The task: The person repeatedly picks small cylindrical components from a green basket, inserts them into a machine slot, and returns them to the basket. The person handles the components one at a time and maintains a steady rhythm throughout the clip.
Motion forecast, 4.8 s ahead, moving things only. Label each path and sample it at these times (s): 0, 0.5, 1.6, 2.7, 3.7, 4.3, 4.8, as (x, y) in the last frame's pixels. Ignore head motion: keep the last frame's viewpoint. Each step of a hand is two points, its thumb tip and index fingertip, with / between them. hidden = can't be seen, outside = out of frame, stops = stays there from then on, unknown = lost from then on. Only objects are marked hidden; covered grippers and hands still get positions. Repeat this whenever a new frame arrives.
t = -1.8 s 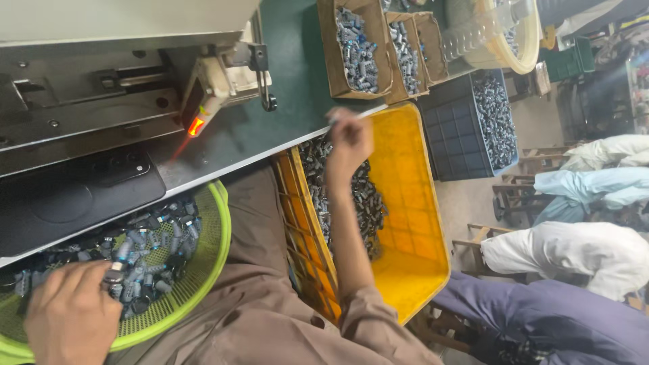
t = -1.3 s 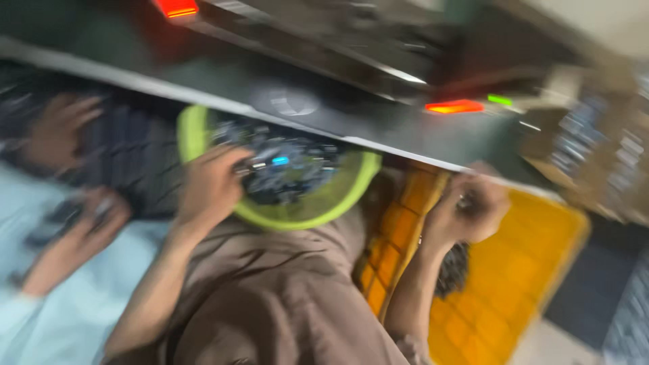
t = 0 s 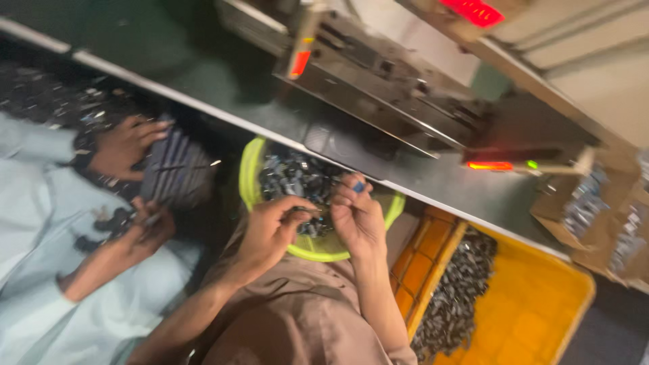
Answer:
small grey lock cylinder with blue end: (358, 188) (428, 86) hidden hidden hidden hidden hidden
small grey lock cylinder with blue end: hidden hidden (330, 213) (350, 191) hidden hidden hidden
left hand: (309, 211)/(312, 211) (293, 215)/(308, 230) (320, 219)/(320, 201) (126, 144)/(158, 129) (287, 191)/(283, 185) (281, 182)/(286, 174) (285, 178)/(289, 176)
right hand: (360, 193)/(368, 183) (424, 94)/(440, 91) (330, 218)/(331, 210) (349, 190)/(363, 182) (430, 132)/(441, 127) (416, 82)/(420, 95) (331, 194)/(330, 194)

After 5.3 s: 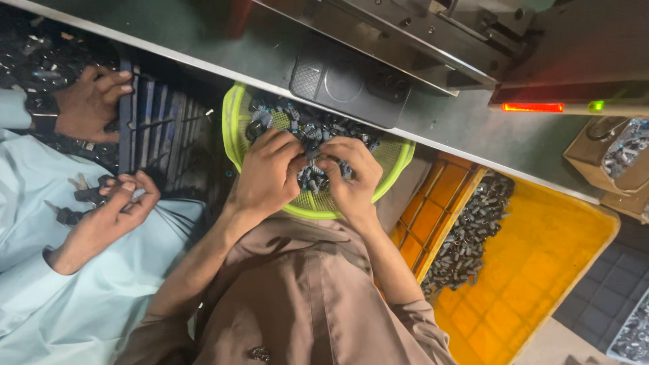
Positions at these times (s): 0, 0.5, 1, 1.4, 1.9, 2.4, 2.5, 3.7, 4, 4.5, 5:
small grey lock cylinder with blue end: (313, 156) (321, 161) (331, 169) (337, 161) (317, 173) (408, 30) outside hidden hidden hidden hidden
small grey lock cylinder with blue end: hidden hidden hidden hidden hidden hidden hidden (318, 153) (321, 153) (356, 134) outside
key with black plastic head: hidden (290, 165) (279, 207) (270, 179) (285, 172) (235, 135) (240, 141) hidden hidden hidden hidden
left hand: (301, 159)/(301, 158) (306, 167)/(302, 162) (311, 198)/(307, 194) (320, 181)/(311, 175) (307, 169)/(305, 171) (254, 126)/(264, 150) (257, 134)/(263, 155) (304, 159)/(300, 148) (303, 160)/(302, 155) (86, 103)/(93, 73) (264, 157)/(273, 129)
right hand: (323, 161)/(327, 150) (324, 166)/(339, 159) (336, 174)/(344, 166) (337, 172)/(348, 154) (313, 177)/(331, 172) (457, 38)/(464, 25) outside (318, 156)/(327, 146) (319, 151)/(339, 148) (352, 132)/(377, 130) outside

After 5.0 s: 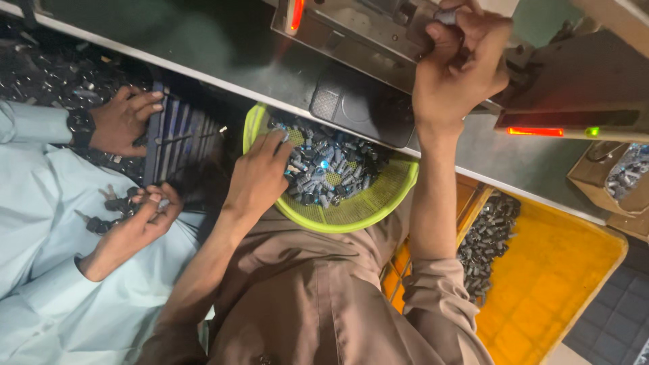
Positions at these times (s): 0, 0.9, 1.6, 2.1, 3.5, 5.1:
small grey lock cylinder with blue end: hidden (332, 178) (365, 180) (364, 175) hidden hidden
left hand: (279, 172)/(289, 147) (321, 185)/(321, 172) (313, 181)/(314, 174) (345, 182)/(337, 190) (310, 176)/(307, 168) (309, 167)/(304, 158)
right hand: (452, 24)/(465, 13) (339, 181)/(343, 178) (361, 182)/(373, 174) (363, 175)/(377, 173) (327, 178)/(339, 158) unknown

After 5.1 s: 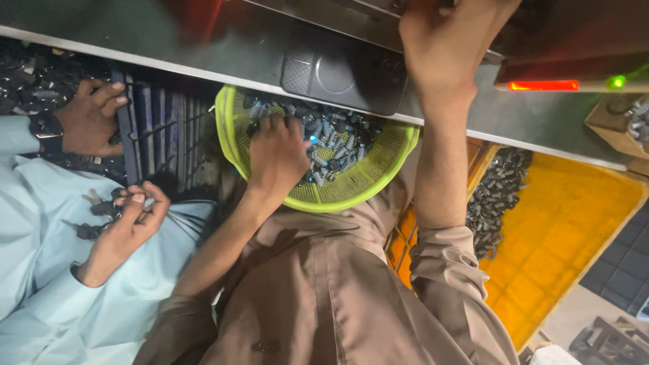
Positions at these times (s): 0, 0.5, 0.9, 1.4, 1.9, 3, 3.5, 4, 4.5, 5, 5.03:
small grey lock cylinder with blue end: hidden (332, 169) (348, 166) (366, 140) hidden hidden hidden hidden hidden hidden hidden
small grey lock cylinder with blue end: hidden hidden hidden hidden hidden hidden hidden hidden (323, 170) (342, 161) (345, 162)
left hand: (300, 143)/(293, 134) (316, 169)/(324, 155) (335, 176)/(329, 167) (296, 167)/(300, 158) (257, 170)/(269, 184) (257, 171)/(260, 156) (147, 134)/(170, 121) (294, 112)/(294, 115) (284, 171)/(310, 158) (328, 164)/(324, 156) (329, 165)/(325, 157)

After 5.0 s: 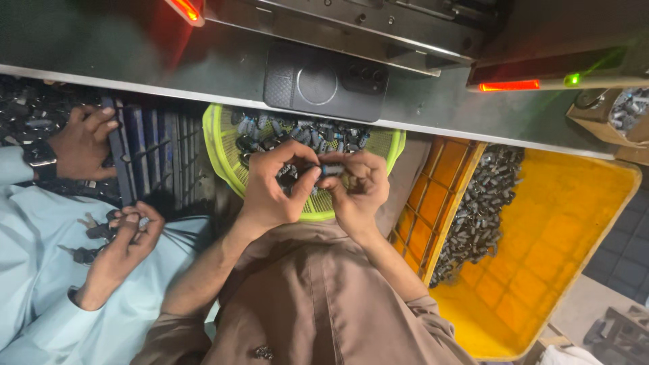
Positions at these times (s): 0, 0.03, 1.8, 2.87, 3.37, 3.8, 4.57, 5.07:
key with black plastic head: hidden hidden hidden (273, 202) (133, 108) hidden hidden hidden
left hand: (317, 173)/(312, 165) (318, 174)/(314, 166) (286, 152)/(293, 161) (297, 197)/(290, 188) (150, 129)/(130, 103) outside (262, 166)/(258, 152) (306, 172)/(303, 160)
right hand: (326, 172)/(351, 153) (326, 171)/(354, 154) (394, 1)/(387, 7) (324, 167)/(341, 156) (386, 5)/(401, 15) unknown

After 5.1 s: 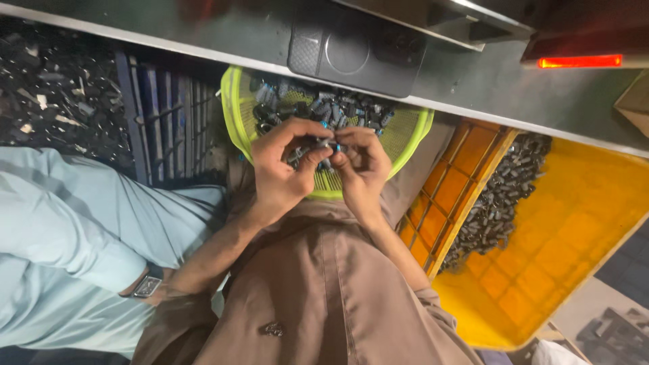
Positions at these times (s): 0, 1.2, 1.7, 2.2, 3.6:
left hand: (325, 149)/(323, 135) (294, 156)/(297, 158) (282, 166)/(290, 169) (314, 160)/(310, 146) (283, 137)/(284, 128)

